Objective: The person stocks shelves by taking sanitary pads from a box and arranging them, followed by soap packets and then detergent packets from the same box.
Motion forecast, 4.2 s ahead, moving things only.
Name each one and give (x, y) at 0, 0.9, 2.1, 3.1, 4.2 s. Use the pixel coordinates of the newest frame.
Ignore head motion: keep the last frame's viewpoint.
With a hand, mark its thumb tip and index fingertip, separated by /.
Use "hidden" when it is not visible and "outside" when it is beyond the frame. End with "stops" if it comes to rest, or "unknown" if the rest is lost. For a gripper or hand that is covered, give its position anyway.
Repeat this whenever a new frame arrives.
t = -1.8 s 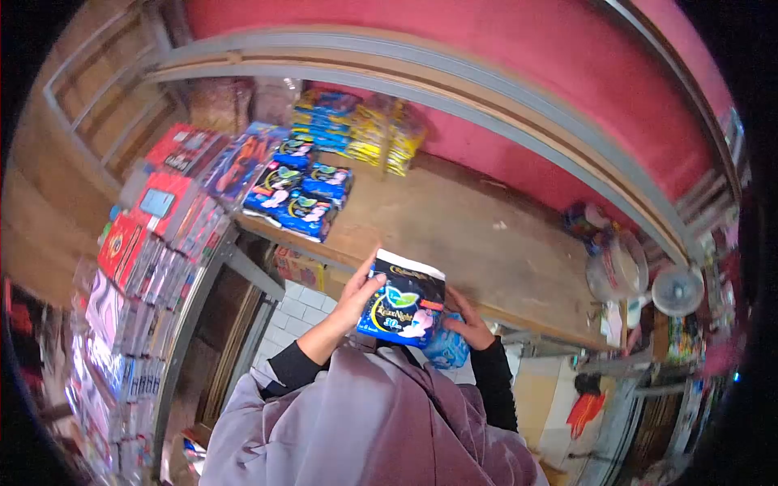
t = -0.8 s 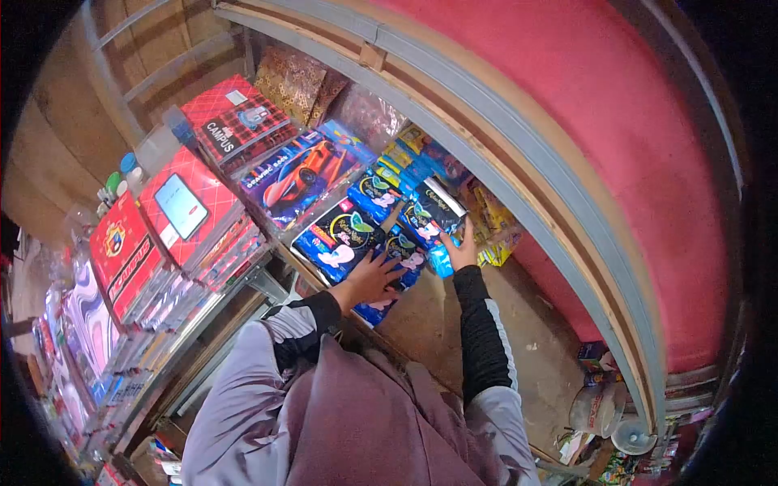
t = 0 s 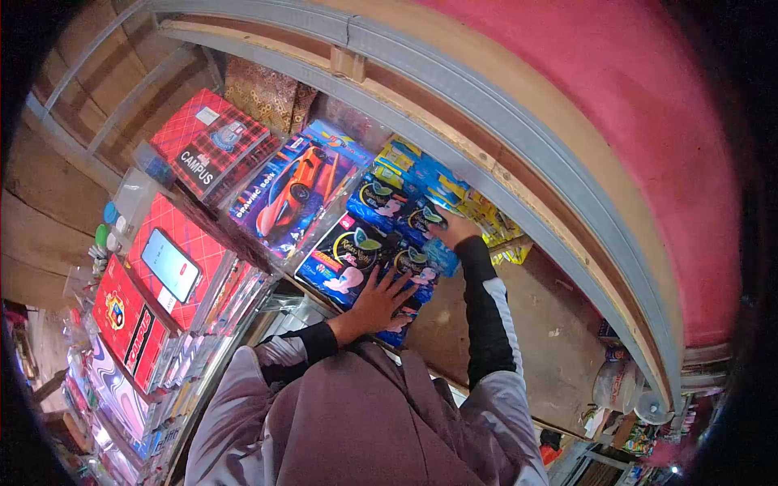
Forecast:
small light blue pad pack: (440, 256) (450, 246) (445, 229) (450, 237) (450, 237)
left hand: (410, 320)/(417, 287) (414, 323)/(427, 289) (446, 240)/(426, 220) (389, 306)/(392, 281) outside
right hand: (429, 230)/(439, 211) (479, 232)/(467, 232) (457, 257)/(442, 251) (453, 329)/(456, 316) outside

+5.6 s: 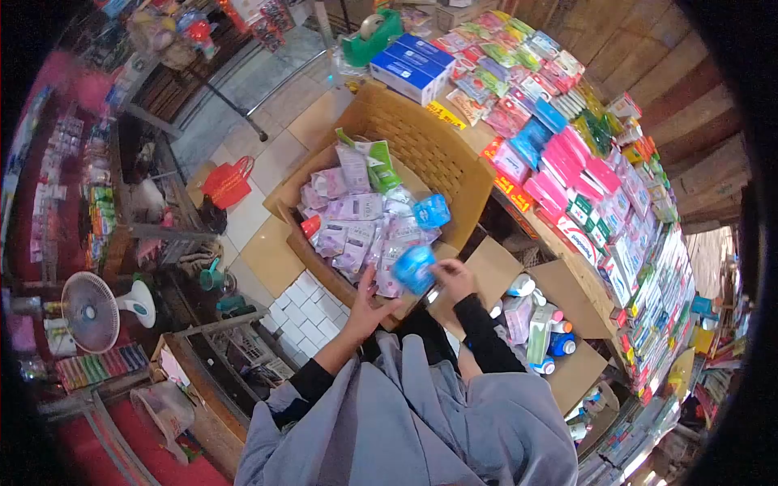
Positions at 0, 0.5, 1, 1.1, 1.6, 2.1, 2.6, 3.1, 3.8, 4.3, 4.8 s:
small light blue pad pack: (415, 269) (361, 294) (324, 372) (321, 400) outside outside outside outside outside stops
small light blue pad pack: (430, 211) (429, 211) (410, 222) (370, 256) outside outside outside outside outside stops
left hand: (397, 299)/(376, 269) (365, 300)/(343, 284) (334, 365)/(313, 345) (332, 390)/(309, 371) outside outside outside outside outside outside outside
right hand: (432, 269)/(434, 267) (428, 217)/(441, 202) (413, 229)/(422, 210) (377, 266)/(378, 243) outside outside outside outside outside outside outside

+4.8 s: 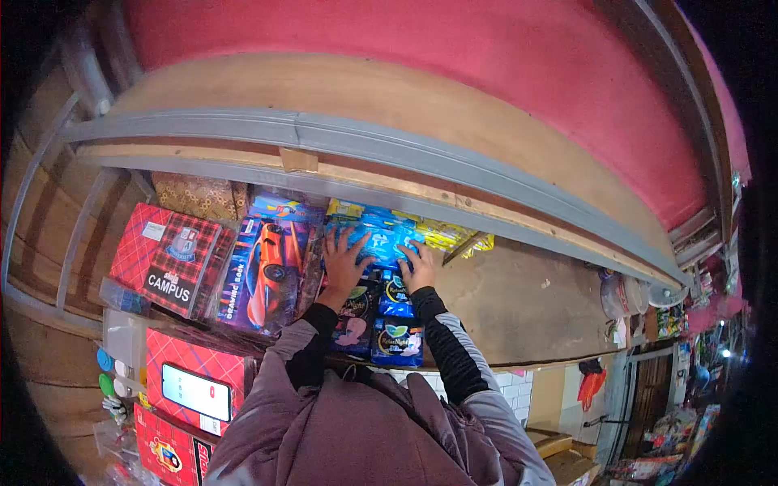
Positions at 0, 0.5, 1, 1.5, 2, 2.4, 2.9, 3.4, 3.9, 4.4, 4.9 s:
green and white Nuvo soap pouch: outside outside outside outside outside outside outside outside outside (592, 484) (602, 474)
left hand: (375, 260)/(369, 235) (381, 269)/(374, 238) (493, 454)/(503, 444) outside (598, 459)/(603, 458) (594, 479)/(596, 481) outside outside outside (596, 483)/(591, 482) (608, 467)/(600, 469)
right hand: (402, 262)/(402, 248) (425, 277)/(430, 256) (512, 466)/(522, 459) outside (585, 472)/(589, 471) (575, 484)/(577, 484) outside outside outside outside outside

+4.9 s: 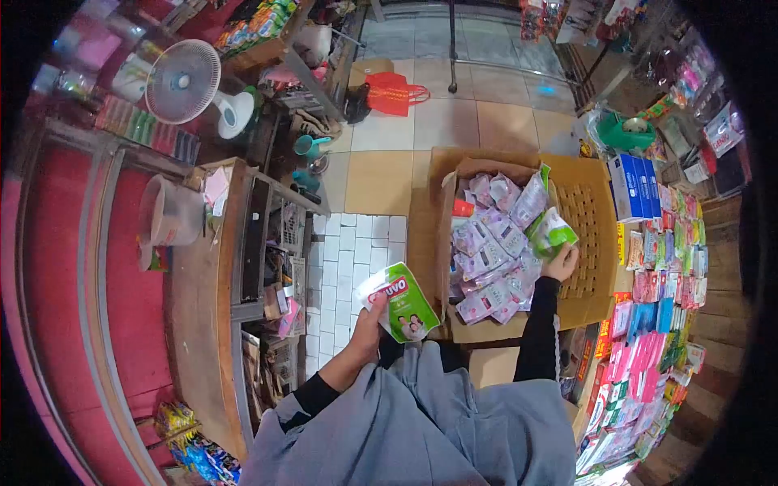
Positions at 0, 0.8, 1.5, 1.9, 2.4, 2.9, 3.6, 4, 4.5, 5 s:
green and white Nuvo soap pouch: (400, 303) (214, 436) (225, 465) outside outside outside (207, 461) (230, 453) stops
green and white Nuvo soap pouch: (551, 232) (205, 421) (221, 452) (208, 448) (224, 459) (228, 465) stops
left hand: (381, 295)/(394, 292) (208, 449)/(211, 434) (220, 475)/(219, 463) outside outside outside (201, 474)/(200, 469) (219, 467)/(219, 463) (222, 468)/(217, 463) (209, 479)/(206, 476)
right hand: (565, 243)/(561, 243) (205, 416)/(206, 414) (218, 454)/(207, 446) (203, 443)/(203, 439) (223, 456)/(222, 452) (230, 463)/(224, 459) (204, 464)/(202, 461) (226, 454)/(224, 450) (229, 452)/(223, 449) (227, 444)/(217, 439)

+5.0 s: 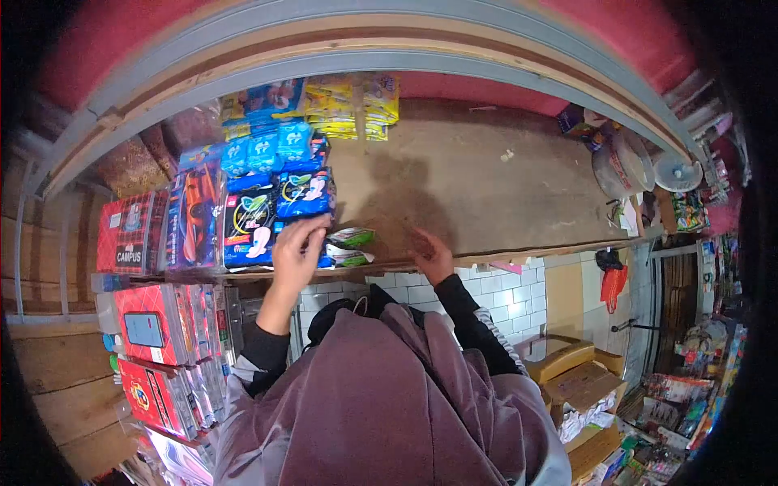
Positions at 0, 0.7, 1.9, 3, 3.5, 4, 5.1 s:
green and white Nuvo soap pouch: hidden hidden (646, 425) (621, 438) (628, 438) (636, 429) (660, 413)
green and white Nuvo soap pouch: hidden hidden hidden (609, 423) (609, 423) (610, 422) (633, 405)
left hand: (321, 230)/(325, 220) (584, 385)/(586, 387) (631, 405)/(628, 407) (615, 425)/(613, 426) (614, 422)/(614, 420) (611, 418)/(610, 413) (615, 399)/(618, 394)
right hand: (412, 253)/(415, 229) (571, 384)/(578, 377) (595, 414)/(595, 415) (597, 417)/(597, 418) (600, 429)/(599, 429) (618, 427)/(616, 428) (639, 416)/(640, 413)

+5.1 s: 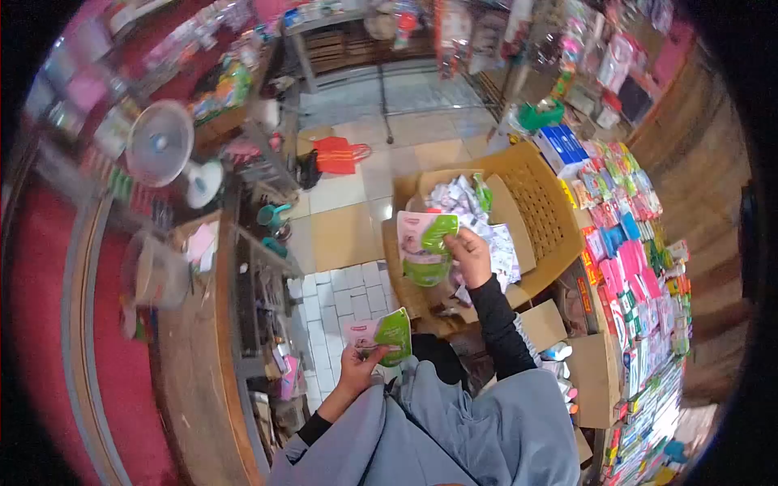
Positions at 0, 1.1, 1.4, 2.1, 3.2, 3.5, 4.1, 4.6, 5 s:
green and white Nuvo soap pouch: (379, 337) outside hidden hidden hidden hidden outside outside outside
green and white Nuvo soap pouch: (427, 247) (222, 463) outside outside outside stops
left hand: (384, 352)/(380, 333) outside outside outside outside outside outside outside outside
right hand: (447, 239)/(442, 234) outside outside outside outside outside outside outside outside

